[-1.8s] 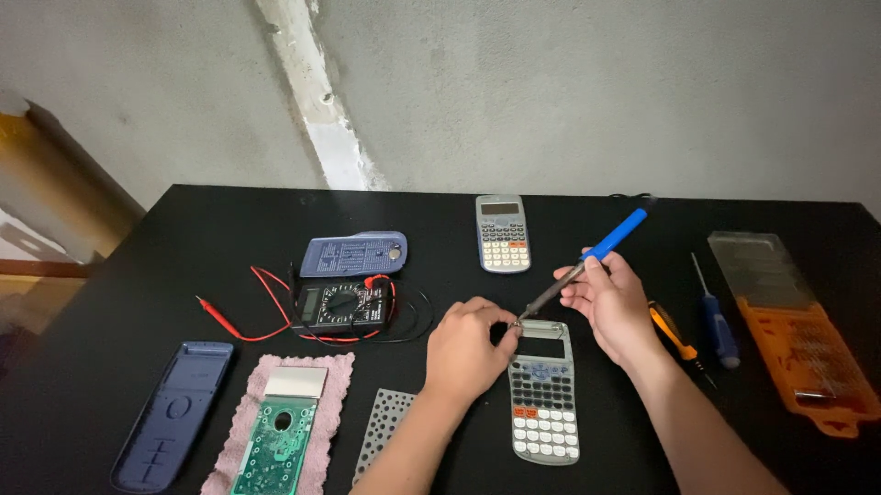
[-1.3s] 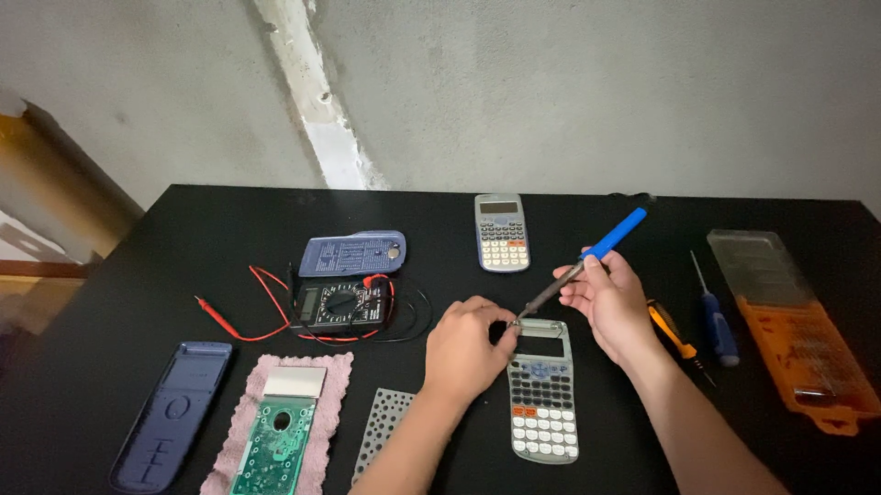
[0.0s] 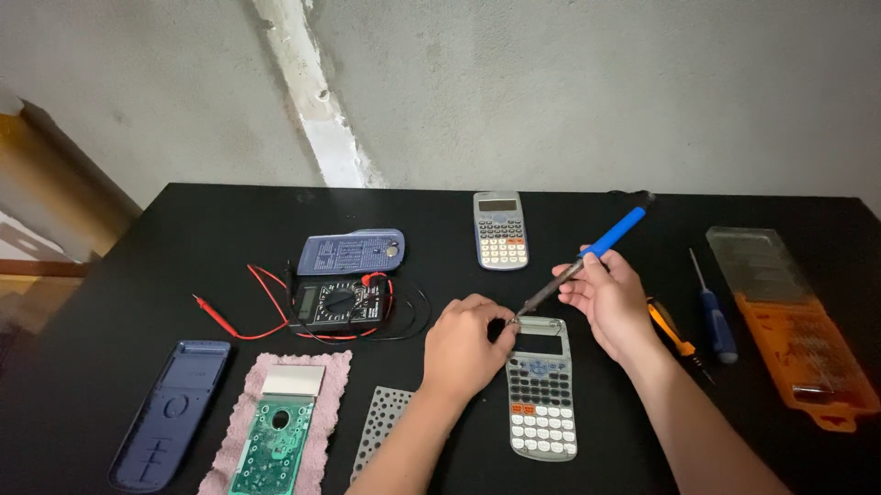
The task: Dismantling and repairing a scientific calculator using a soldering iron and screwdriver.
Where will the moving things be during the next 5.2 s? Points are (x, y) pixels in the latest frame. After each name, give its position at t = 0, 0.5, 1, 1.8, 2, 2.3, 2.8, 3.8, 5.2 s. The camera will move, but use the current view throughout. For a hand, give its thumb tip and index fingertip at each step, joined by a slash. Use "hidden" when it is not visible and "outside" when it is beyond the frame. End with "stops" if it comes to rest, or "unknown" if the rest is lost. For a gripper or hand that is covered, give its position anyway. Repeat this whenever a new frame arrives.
blue-handled soldering iron: (582, 263) (583, 262) (582, 263) (581, 262) (581, 262) (581, 263) (581, 262) (588, 260) (609, 290)
left hand: (506, 329)/(507, 320) (505, 329)/(507, 321) (507, 329)/(507, 320) (506, 329)/(508, 320) (507, 329)/(507, 320) (507, 329)/(507, 321) (506, 329)/(508, 320) (508, 330)/(509, 321) (487, 301)/(492, 309)
right hand: (593, 251)/(586, 248) (595, 250)/(587, 246) (593, 251)/(585, 247) (592, 250)/(586, 246) (592, 250)/(586, 246) (593, 250)/(584, 247) (592, 251)/(585, 247) (597, 246)/(589, 245) (612, 279)/(632, 266)

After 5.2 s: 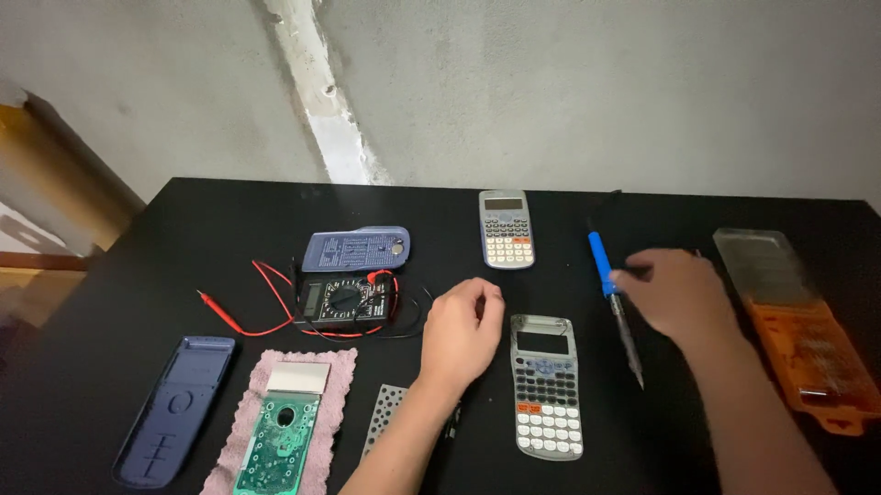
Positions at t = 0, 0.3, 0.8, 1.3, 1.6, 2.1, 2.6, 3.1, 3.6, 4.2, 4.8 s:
left hand: (492, 299)/(496, 307) (532, 292)/(533, 317) (548, 310)/(559, 313) (381, 238)/(379, 233) (390, 236)/(387, 236) (386, 241)/(384, 239) (381, 235)/(383, 238) (382, 235)/(381, 238) (381, 235)/(377, 236) (564, 326)/(570, 335) (561, 308)/(573, 312)
right hand: (617, 278)/(637, 266) (592, 282)/(584, 297) (600, 335)/(574, 334) (699, 281)/(660, 248) (716, 277)/(677, 243) (711, 280)/(672, 244) (711, 282)/(673, 244) (713, 282)/(675, 244) (710, 282)/(672, 243) (604, 338)/(589, 314) (601, 326)/(595, 313)

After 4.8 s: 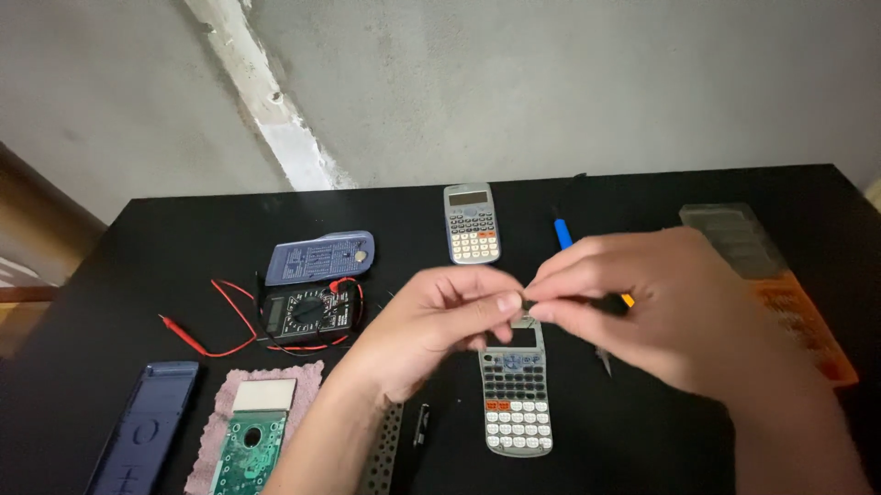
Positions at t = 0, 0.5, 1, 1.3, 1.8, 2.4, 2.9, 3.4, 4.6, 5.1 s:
small black calculator key: (526, 300) (575, 269) (540, 332) (539, 333) (535, 333) (530, 341) (511, 339) (534, 344) (559, 296) (621, 275)
left hand: (510, 303)/(526, 306) (469, 474)/(503, 298) (481, 482)/(506, 309) (491, 468)/(499, 305) (498, 480)/(509, 310) (502, 465)/(506, 309) (503, 464)/(490, 299) (503, 465)/(487, 301) (501, 466)/(505, 302) (500, 464)/(504, 302)
right hand: (545, 319)/(539, 307) (590, 281)/(587, 274) (548, 342)/(544, 338) (545, 342)/(543, 335) (542, 343)/(540, 336) (537, 350)/(536, 345) (526, 342)/(514, 345) (548, 341)/(534, 347) (573, 304)/(562, 292) (636, 282)/(626, 271)

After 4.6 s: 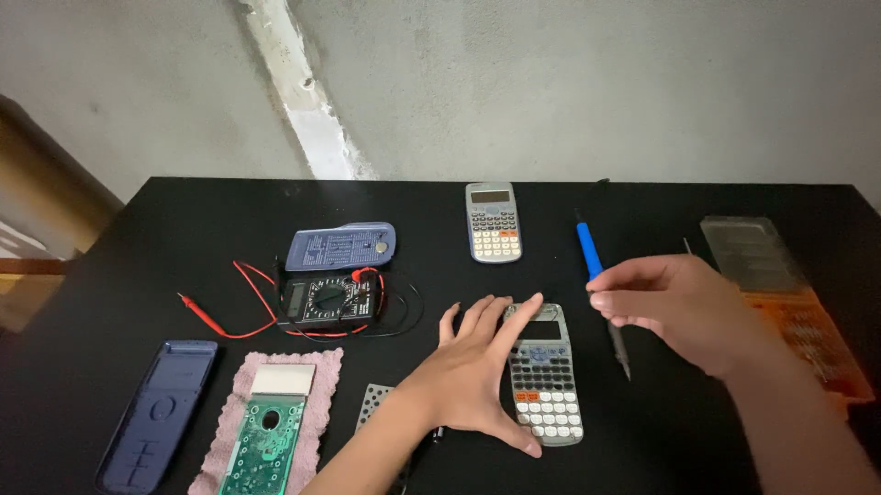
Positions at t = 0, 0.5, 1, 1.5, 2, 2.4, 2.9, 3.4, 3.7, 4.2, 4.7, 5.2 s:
small black calculator key: (591, 294) (658, 276) (675, 291) (690, 294) (673, 286) (664, 314) (697, 300) (686, 290) (623, 311) (559, 374) (553, 374) hidden
left hand: (529, 458)/(536, 297) (529, 455)/(536, 298) (531, 451)/(535, 296) (530, 452)/(535, 297) (530, 454)/(533, 296) (532, 454)/(534, 295) (531, 455)/(535, 297) (529, 455)/(534, 300) (523, 455)/(534, 299) (527, 447)/(526, 293) stops
right hand: (606, 303)/(593, 290) (673, 283)/(662, 272) (687, 306)/(664, 288) (707, 305)/(678, 293) (692, 291)/(660, 283) (680, 318)/(653, 310) (714, 306)/(689, 295) (705, 298)/(685, 281) (638, 321)/(637, 312) (572, 385)/(562, 376) (566, 382)/(558, 383) (566, 378)/(564, 346)

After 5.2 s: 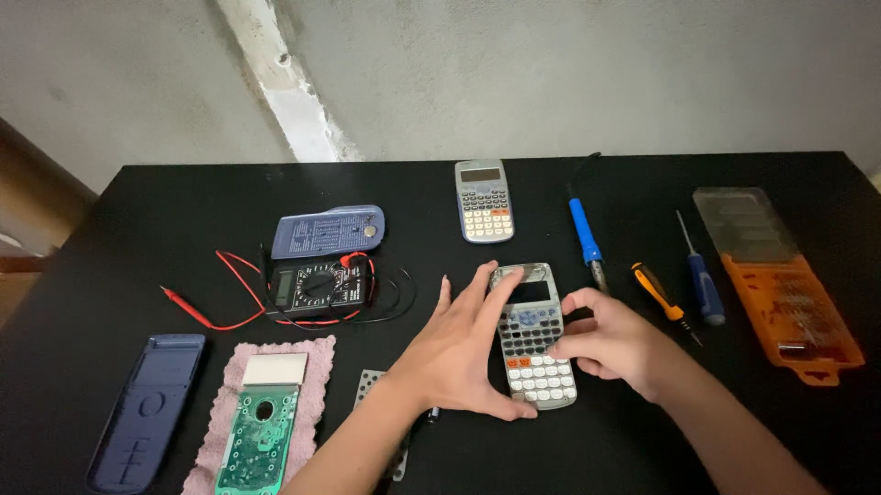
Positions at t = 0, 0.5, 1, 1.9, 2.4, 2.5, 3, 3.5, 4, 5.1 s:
orange and black screwdriver: (661, 298) (661, 298) (661, 298) (656, 293) (600, 320) (592, 324) (584, 323) (590, 321) (605, 313) (615, 302)
left hand: (522, 416)/(515, 268) (523, 415)/(517, 268) (524, 416)/(518, 268) (522, 418)/(515, 274) (524, 419)/(514, 273) (523, 420)/(516, 273) (524, 421)/(517, 274) (523, 421)/(517, 274) (525, 423)/(508, 273) (351, 235)/(350, 232)
right hand: (560, 352)/(556, 322) (558, 348)/(552, 313) (560, 342)/(549, 317) (650, 301)/(663, 280) (607, 323)/(613, 289) (596, 325)/(602, 289) (585, 327)/(589, 290) (590, 320)/(599, 287) (613, 316)/(623, 278) (624, 298)/(633, 268)

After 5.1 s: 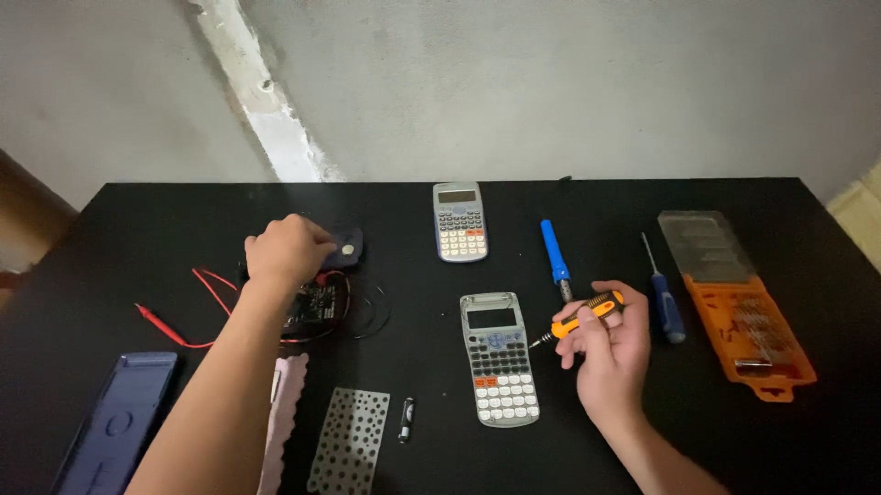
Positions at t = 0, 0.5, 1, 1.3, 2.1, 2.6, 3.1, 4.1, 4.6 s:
orange and black screwdriver: (578, 319) (578, 315) (596, 309) (608, 343) (599, 399) (596, 397) (620, 417) (566, 455) (567, 450)
tiny dark metal part: hidden hidden (523, 389) (521, 394) (528, 415) (525, 406) (499, 387) (507, 412) (506, 415)
left hand: (329, 252)/(328, 250) (337, 220)/(336, 216) (508, 388)/(531, 371) (507, 400)/(521, 384) (515, 421)/(528, 410) (517, 420)/(525, 399) (489, 393)/(512, 388) (496, 414)/(508, 439) (495, 423)/(512, 414)
right hand: (588, 315)/(596, 286) (586, 313)/(593, 283) (581, 314)/(617, 284) (597, 336)/(607, 326) (581, 391)/(588, 375) (578, 391)/(586, 366) (580, 410)/(590, 392) (525, 441)/(515, 413) (519, 429)/(513, 411)

